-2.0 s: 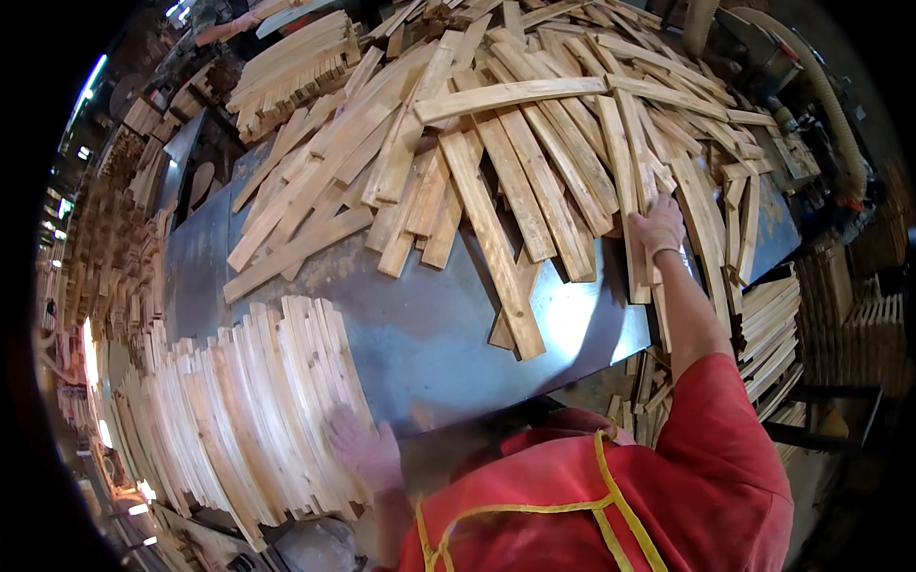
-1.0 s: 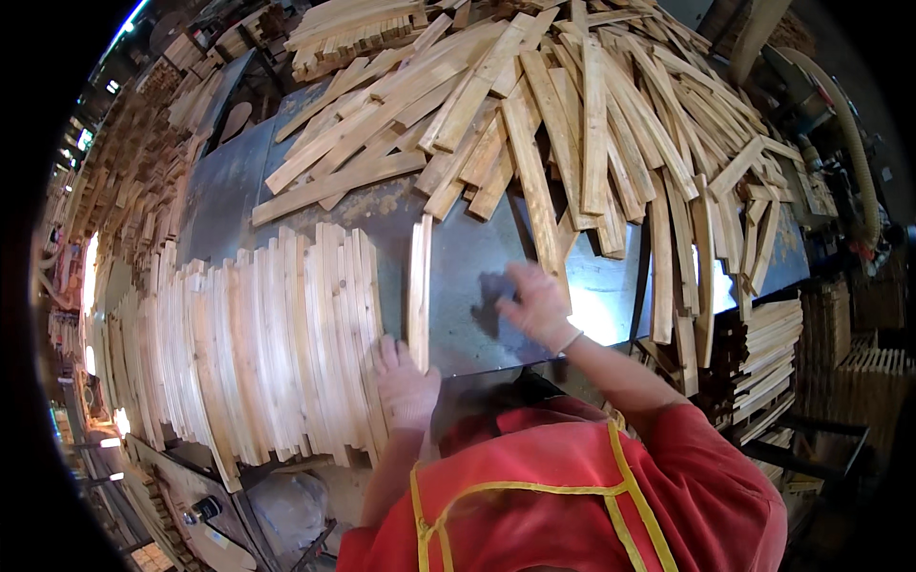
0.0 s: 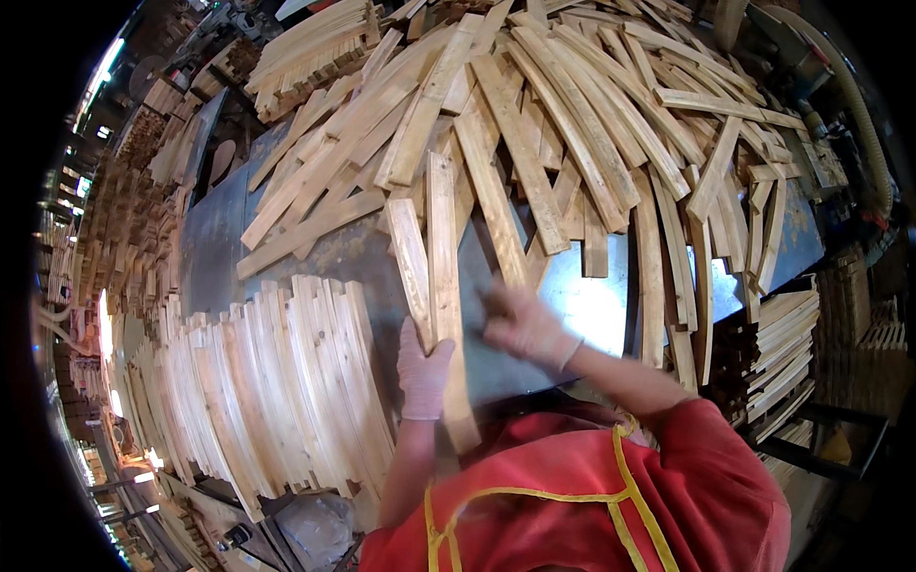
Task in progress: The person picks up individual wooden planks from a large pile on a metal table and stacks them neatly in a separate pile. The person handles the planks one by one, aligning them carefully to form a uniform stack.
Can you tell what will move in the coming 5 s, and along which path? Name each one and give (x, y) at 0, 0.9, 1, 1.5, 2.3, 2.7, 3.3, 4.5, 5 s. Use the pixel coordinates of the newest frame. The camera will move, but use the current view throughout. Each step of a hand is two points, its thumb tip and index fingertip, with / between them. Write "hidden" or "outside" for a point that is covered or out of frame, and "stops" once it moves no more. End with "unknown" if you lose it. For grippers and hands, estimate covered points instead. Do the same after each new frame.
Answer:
knotty wooden planks, pair: (438, 286) (395, 342) (393, 340) (385, 336) (385, 336) (385, 336) hidden hidden hidden
tan wooden planks, pair: (492, 200) (475, 292) (452, 334) (412, 327) (393, 353) (393, 353) hidden hidden hidden
pale wooden plank: (711, 104) (711, 104) (711, 104) (524, 210) (420, 350) (411, 349) hidden hidden hidden
curved wooden plank: hidden hidden hidden hidden (561, 132) (549, 109) (435, 270) (353, 401) hidden
left hand: (447, 344)/(404, 317) (417, 397)/(390, 364) (416, 394)/(386, 365) (439, 375)/(400, 351) (428, 382)/(393, 362) (432, 387)/(405, 361) (433, 390)/(408, 366) (363, 471)/(359, 442) (364, 447)/(361, 440)
right hand: (489, 333)/(488, 296) (493, 365)/(521, 309) (470, 414)/(493, 358) (556, 209)/(537, 166) (443, 405)/(447, 383) (570, 176)/(586, 161) (499, 338)/(497, 304) (411, 445)/(407, 407) (426, 404)/(433, 366)

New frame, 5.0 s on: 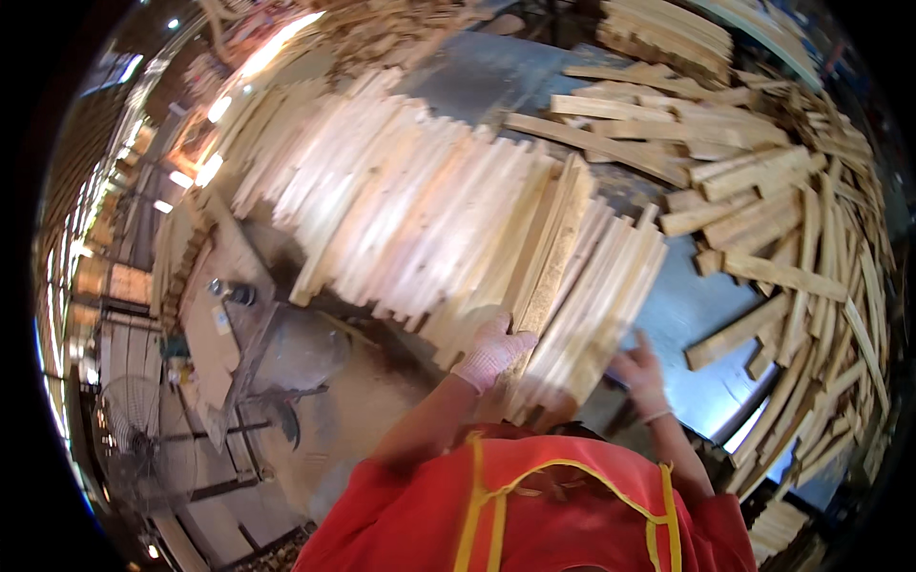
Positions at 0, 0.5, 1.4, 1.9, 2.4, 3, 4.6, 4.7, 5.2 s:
pale wooden slat: (551, 257) (354, 203) hidden hidden hidden hidden hidden hidden hidden
bundle of wooden planks: (598, 307) (598, 307) (599, 324) (640, 183) (488, 249) hidden hidden hidden hidden
pale wooden plank: hidden hidden hidden hidden hidden hidden (562, 262) (576, 261) (590, 250)
left hand: (530, 338)/(518, 330) (350, 255)/(334, 228) (580, 317)/(551, 308) (590, 218)/(555, 176) (415, 250)/(428, 225) (538, 270)/(544, 224) (540, 369)/(538, 322) (547, 364)/(549, 312) (635, 294)/(646, 250)
right hand: (611, 354)/(625, 332) (590, 353)/(622, 331) (635, 320)/(655, 307) (669, 228)/(685, 194) (511, 282)/(523, 247) (505, 257)/(514, 230) (540, 314)/(558, 306) (542, 310)/(556, 304) (780, 335)/(799, 335)

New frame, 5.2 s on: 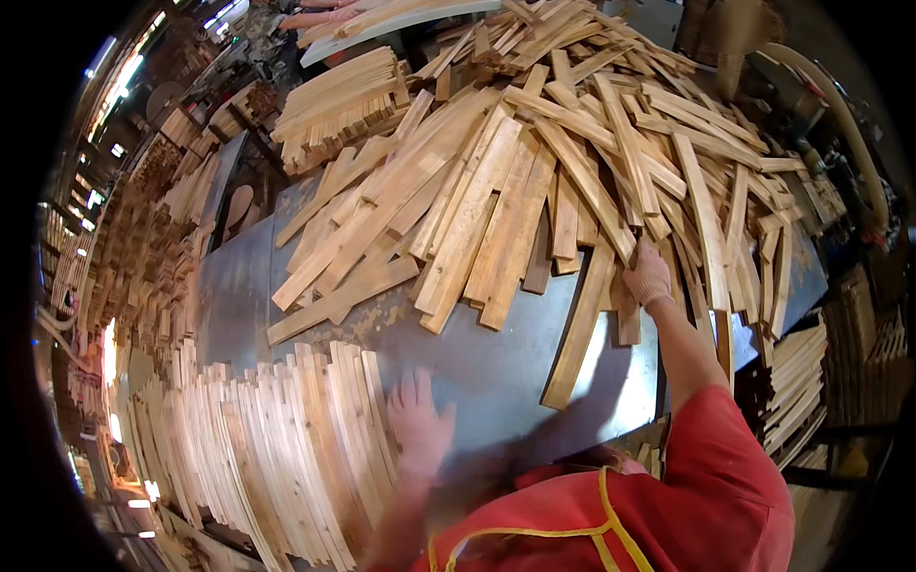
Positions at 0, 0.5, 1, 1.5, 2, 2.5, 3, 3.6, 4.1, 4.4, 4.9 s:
tan wooden plank: (588, 186) (631, 59) (623, 152) (623, 152) hidden hidden hidden hidden hidden hidden hidden
pale knotty wooden plank: (467, 214) (479, 196) (443, 333) (388, 425) (391, 414) (391, 414) hidden hidden hidden hidden hidden
light wooden plank: hidden hidden (473, 218) (473, 218) (472, 216) (487, 277) (388, 448) hidden hidden hidden hidden
wooden slat: hidden hidden hidden hidden (663, 233) (545, 279) (419, 401) (394, 411) (394, 411) hidden hidden
tan knotty wooden plank: hidden hidden hidden hidden (682, 210) (682, 210) (682, 210) (684, 201) (654, 285) (608, 104) hidden
curved tan wooden plank: hidden hidden hidden hidden hidden hidden hidden (724, 327) (724, 327) (721, 317) (717, 302)
left hand: (449, 407)/(420, 372) (464, 266)/(419, 240) (464, 430)/(449, 417) (427, 467)/(397, 441) (464, 308)/(428, 290) (469, 383)/(458, 368) (471, 507)/(442, 484) (422, 448)/(383, 426) stops
right hand: (622, 269)/(642, 242) (662, 95)/(666, 93) (481, 379)/(478, 354) (533, 343)/(537, 315) (668, 296)/(652, 275) (555, 381)/(537, 342) (441, 467)/(444, 439) (643, 255)/(683, 242) (613, 385)/(600, 366) (636, 205)/(645, 163) (720, 371)/(733, 358)

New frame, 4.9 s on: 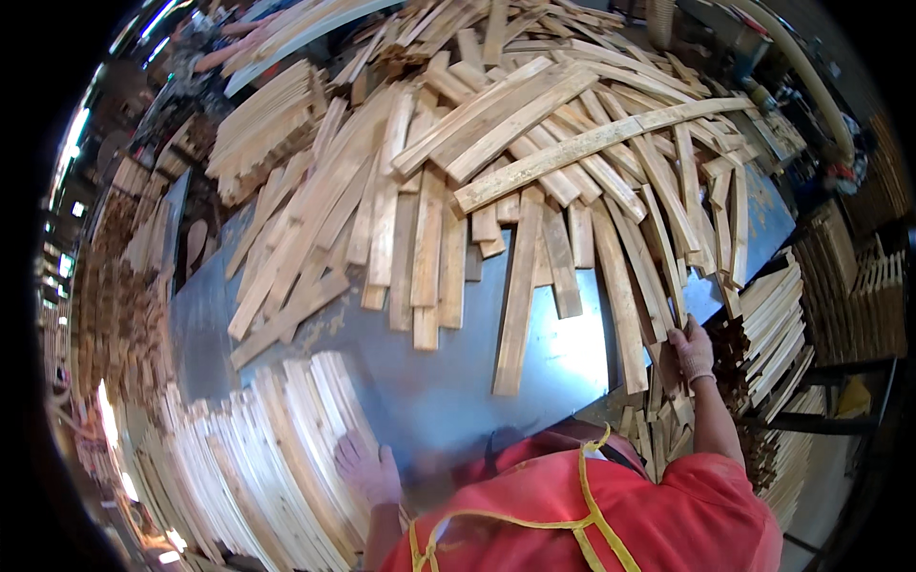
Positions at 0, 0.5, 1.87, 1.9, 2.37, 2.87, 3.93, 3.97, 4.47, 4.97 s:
curved tan wooden plank: (667, 257) (662, 313) (369, 409) (370, 409) (391, 437) hidden hidden hidden hidden hidden
long wooden plank: (544, 163) (544, 163) (410, 272) (405, 271) (417, 404) (413, 432) hidden hidden hidden hidden
curved wooden plank: hidden hidden hidden hidden hidden hidden hidden hidden (447, 162) (495, 134)
left hand: (386, 452)/(350, 434) (391, 442)/(354, 425) (388, 447)/(364, 427) (388, 447)/(364, 427) (391, 504)/(368, 496) (410, 542)/(413, 535) (314, 524)/(306, 517) (307, 525)/(301, 522) (319, 500)/(288, 489) (404, 464)/(372, 442)
right hand: (682, 329)/(695, 313) (654, 361)/(652, 348) (478, 263)/(441, 231) (476, 267)/(439, 233) (421, 442)/(427, 417) (428, 431)/(425, 404) (352, 487)/(310, 478) (350, 478)/(308, 463) (389, 460)/(396, 425) (491, 206)/(518, 184)

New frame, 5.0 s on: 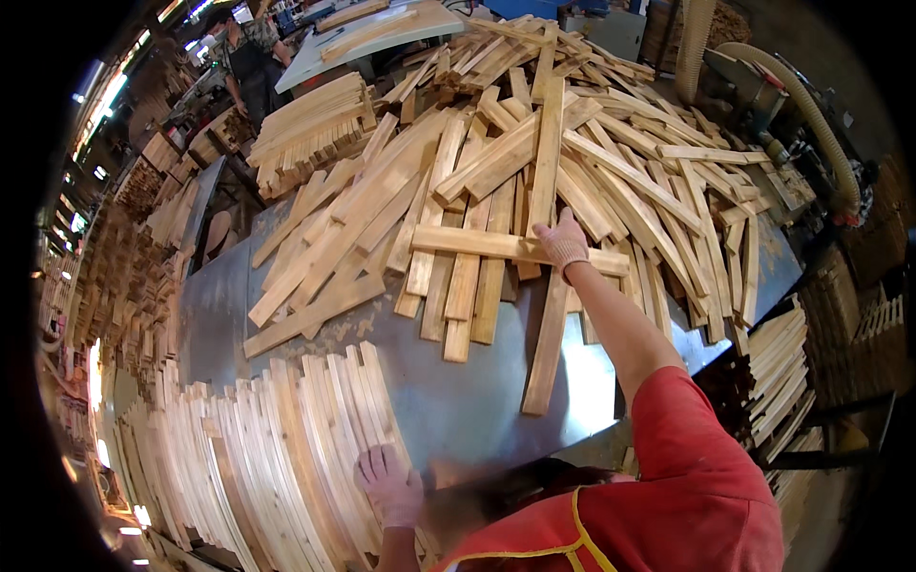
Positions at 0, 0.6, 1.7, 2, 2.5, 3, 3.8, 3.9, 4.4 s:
curved wooden plank: (547, 164) (420, 189) (255, 514) hidden hidden hidden hidden hidden hidden
light wooden plank: (515, 247) (515, 247) (515, 247) (515, 247) (515, 249) (443, 415) (395, 433) stops
long pale wooden planks: hidden hidden hidden hidden (640, 192) (640, 192) (624, 175) (632, 171) (593, 343)
left hand: (413, 476)/(384, 448) (415, 472)/(389, 450) (290, 507)/(276, 488) (259, 515)/(226, 502) (412, 458)/(382, 431) (403, 458)/(381, 435) (404, 469)/(383, 441) (404, 467)/(383, 439) (414, 457)/(387, 432)
right hand: (531, 233)/(556, 216) (528, 290)/(519, 255) (444, 422)/(417, 383) (506, 415)/(494, 380) (539, 267)/(540, 237) (449, 448)/(458, 425) (655, 263)/(668, 216) (663, 259)/(673, 219) (593, 378)/(579, 331)

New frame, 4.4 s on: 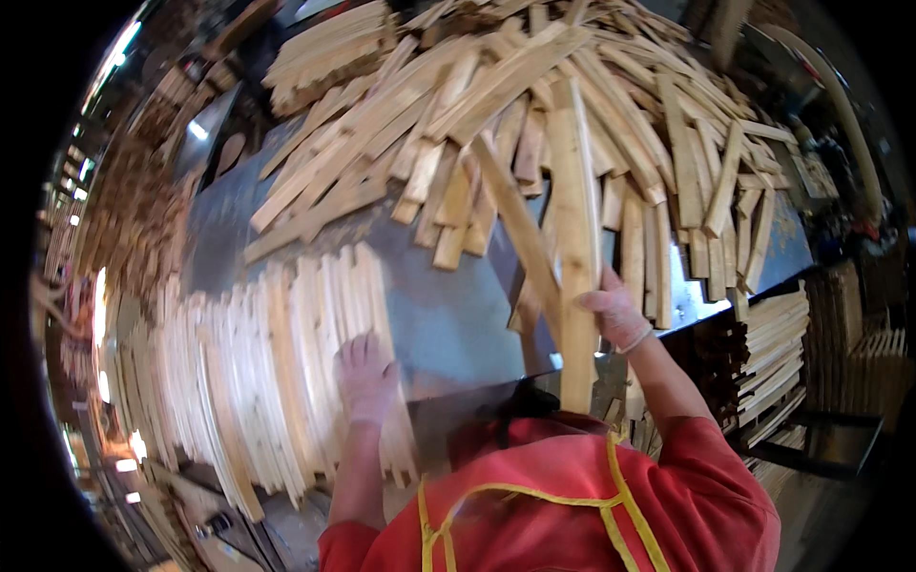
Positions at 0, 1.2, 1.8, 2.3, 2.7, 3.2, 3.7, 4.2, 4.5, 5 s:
long pale wooden planks: (577, 243) (400, 325) (387, 357) hidden hidden hidden hidden hidden hidden hidden
wide tan wooden plank: (518, 222) (446, 307) (501, 341) (686, 277) (777, 364) hidden hidden hidden hidden hidden
brown wooden plank: (547, 246) (547, 246) (547, 246) (547, 246) (545, 229) (548, 236) (530, 342) (410, 330) stops
tan wooden plank: hidden hidden hidden hidden hidden hidden (469, 200) (469, 200) (464, 188) (510, 226)
tan wooden plank: hidden (497, 179) (497, 179) (497, 179) (497, 179) (497, 179) (497, 179) (497, 179) (496, 178) (564, 230)
left hand: (395, 365)/(371, 336) (456, 361)/(411, 350) (416, 372)/(385, 350) (485, 365)/(465, 326) (526, 308)/(498, 272) (547, 299)/(517, 265) (519, 436)/(511, 414) (447, 370)/(416, 342) (448, 233)/(412, 223) (557, 318)/(538, 311)
right hand: (582, 301)/(575, 254) (471, 411)/(463, 369) (541, 384)/(508, 362) (655, 368)/(657, 339) (747, 381)/(749, 378) (751, 350)/(763, 346) (677, 321)/(678, 296) (566, 321)/(560, 291) (491, 246)/(492, 239) (583, 305)/(582, 272)

